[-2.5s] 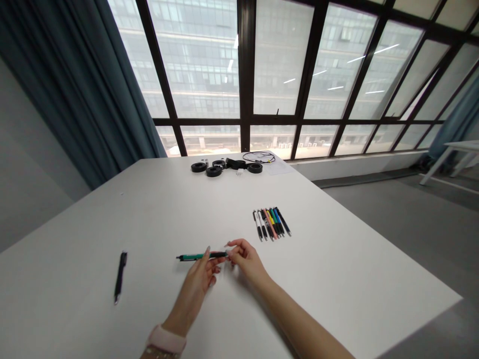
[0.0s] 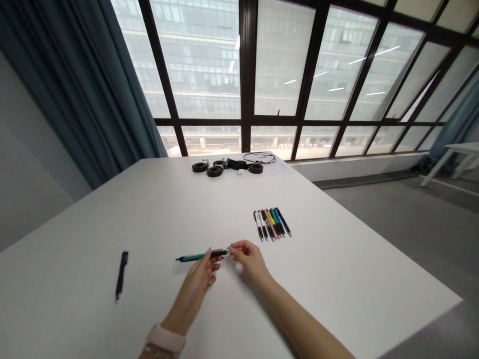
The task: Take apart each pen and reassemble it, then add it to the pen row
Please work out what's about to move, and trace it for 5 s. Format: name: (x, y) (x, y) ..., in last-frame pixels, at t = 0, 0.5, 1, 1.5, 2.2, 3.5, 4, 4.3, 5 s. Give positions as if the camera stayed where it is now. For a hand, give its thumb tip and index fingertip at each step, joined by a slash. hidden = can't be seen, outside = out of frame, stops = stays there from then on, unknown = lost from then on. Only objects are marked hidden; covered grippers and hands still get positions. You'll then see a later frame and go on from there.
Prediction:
left hand: (215, 247)/(219, 251) (218, 249)/(220, 252) (218, 249)/(221, 252) (220, 250)/(223, 252) (217, 249)/(222, 251) (211, 244)/(221, 251) (216, 247)/(212, 269) (221, 250)/(217, 265) (217, 250)/(215, 260)
right hand: (229, 249)/(231, 248) (231, 246)/(234, 254) (231, 245)/(234, 257) (231, 244)/(236, 257) (233, 244)/(233, 259) (230, 246)/(233, 255) (231, 246)/(233, 257) (235, 242)/(237, 269) (234, 243)/(233, 268)

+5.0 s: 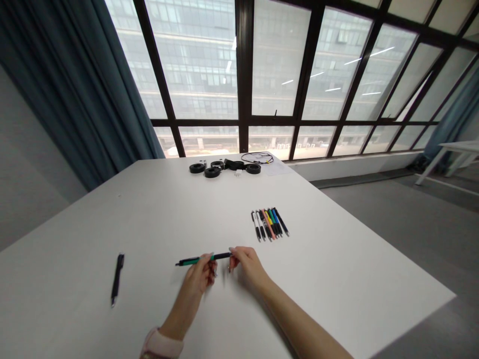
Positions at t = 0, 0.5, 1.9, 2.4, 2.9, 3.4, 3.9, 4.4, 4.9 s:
right hand: (231, 244)/(230, 269) (232, 242)/(229, 259) (229, 248)/(230, 262) (228, 247)/(231, 261) (229, 248)/(231, 264) (233, 243)/(229, 260) (227, 250)/(227, 264) (229, 249)/(226, 249) (225, 264)/(223, 262)

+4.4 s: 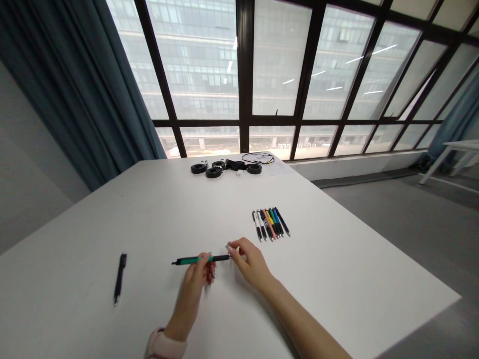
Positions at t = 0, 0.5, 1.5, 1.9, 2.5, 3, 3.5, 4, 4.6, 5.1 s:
green pen with black grip: (201, 260) (202, 257) (255, 224) stops
left hand: (211, 253)/(211, 263) (211, 251)/(210, 267) (217, 253)/(218, 263) (217, 253)/(218, 263) (218, 252)/(218, 263) (218, 253)/(218, 263) (217, 253)/(217, 263) (217, 253)/(217, 263) (217, 254)/(216, 268) (207, 261)/(202, 276)
right hand: (230, 249)/(227, 249) (226, 264)/(224, 262) (260, 233)/(257, 225) (258, 236)/(253, 228) (259, 240)/(254, 230) (258, 239)/(254, 237) (257, 237)/(255, 230) (256, 236)/(253, 226) (228, 259)/(230, 264) (226, 265)/(228, 270)

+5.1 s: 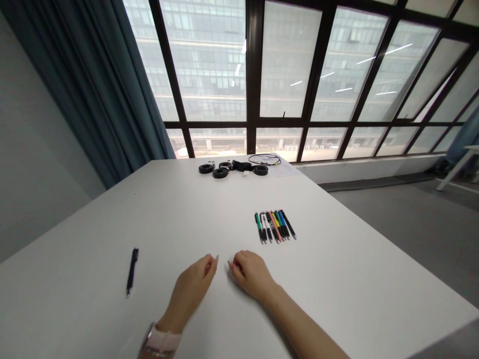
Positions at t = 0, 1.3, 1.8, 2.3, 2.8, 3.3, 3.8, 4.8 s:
black pen: (132, 272) hidden hidden hidden (141, 260) (213, 250) (223, 254) (229, 256)

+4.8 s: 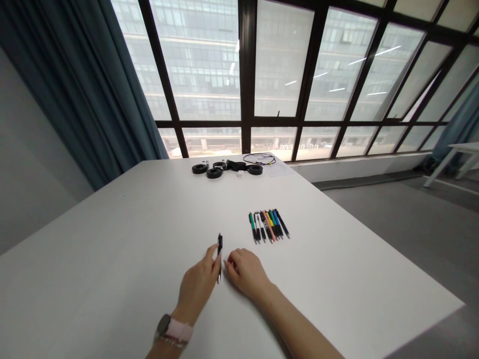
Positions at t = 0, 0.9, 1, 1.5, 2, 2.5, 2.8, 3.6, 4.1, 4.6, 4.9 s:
black pen: (219, 258) (219, 257) (219, 257) (217, 260) (204, 251) (217, 256) (216, 256) (210, 256) (206, 254) stops
left hand: (218, 258)/(217, 247) (203, 253)/(206, 244) (203, 253)/(207, 244) (206, 253)/(209, 248) (213, 248)/(219, 250) (219, 252)/(219, 258) (215, 251)/(212, 265) (220, 253)/(222, 255) stops
right hand: (229, 263)/(230, 266) (212, 278)/(220, 272) (212, 278)/(221, 271) (218, 268)/(222, 270) (224, 255)/(227, 263) (242, 234)/(244, 258) (241, 236)/(243, 259) (234, 242)/(231, 242) (233, 244)/(230, 243) (233, 242)/(229, 245) (230, 248)/(231, 242)

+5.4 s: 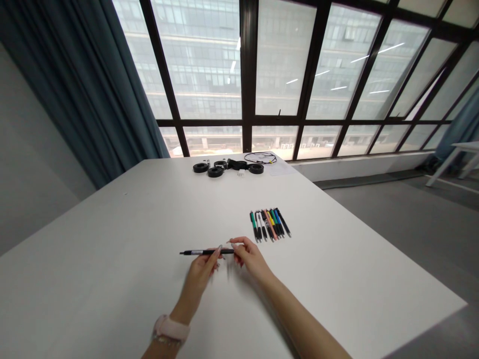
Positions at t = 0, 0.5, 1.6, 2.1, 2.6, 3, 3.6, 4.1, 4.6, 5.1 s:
black pen: (208, 251) (208, 252) (201, 248) (184, 248) (213, 252) (218, 257) stops
thin ink refill: hidden hidden (216, 249) (227, 246) (234, 242) (239, 244) (237, 249) (233, 254) (231, 254) (230, 255)
left hand: (221, 250)/(222, 257) (221, 249)/(222, 256) (212, 247)/(215, 252) (195, 242)/(198, 247) (221, 252)/(210, 269) (224, 255)/(214, 273) (225, 254)/(216, 272) (225, 254)/(217, 271) (225, 253)/(218, 268) (223, 251)/(219, 264)
right hand: (232, 243)/(230, 244) (232, 243)/(229, 245) (230, 246)/(232, 254) (235, 243)/(237, 250) (240, 241)/(241, 247) (245, 246)/(243, 249) (242, 252)/(241, 253) (237, 258)/(236, 258) (235, 260)/(233, 260) (234, 262)/(232, 262)

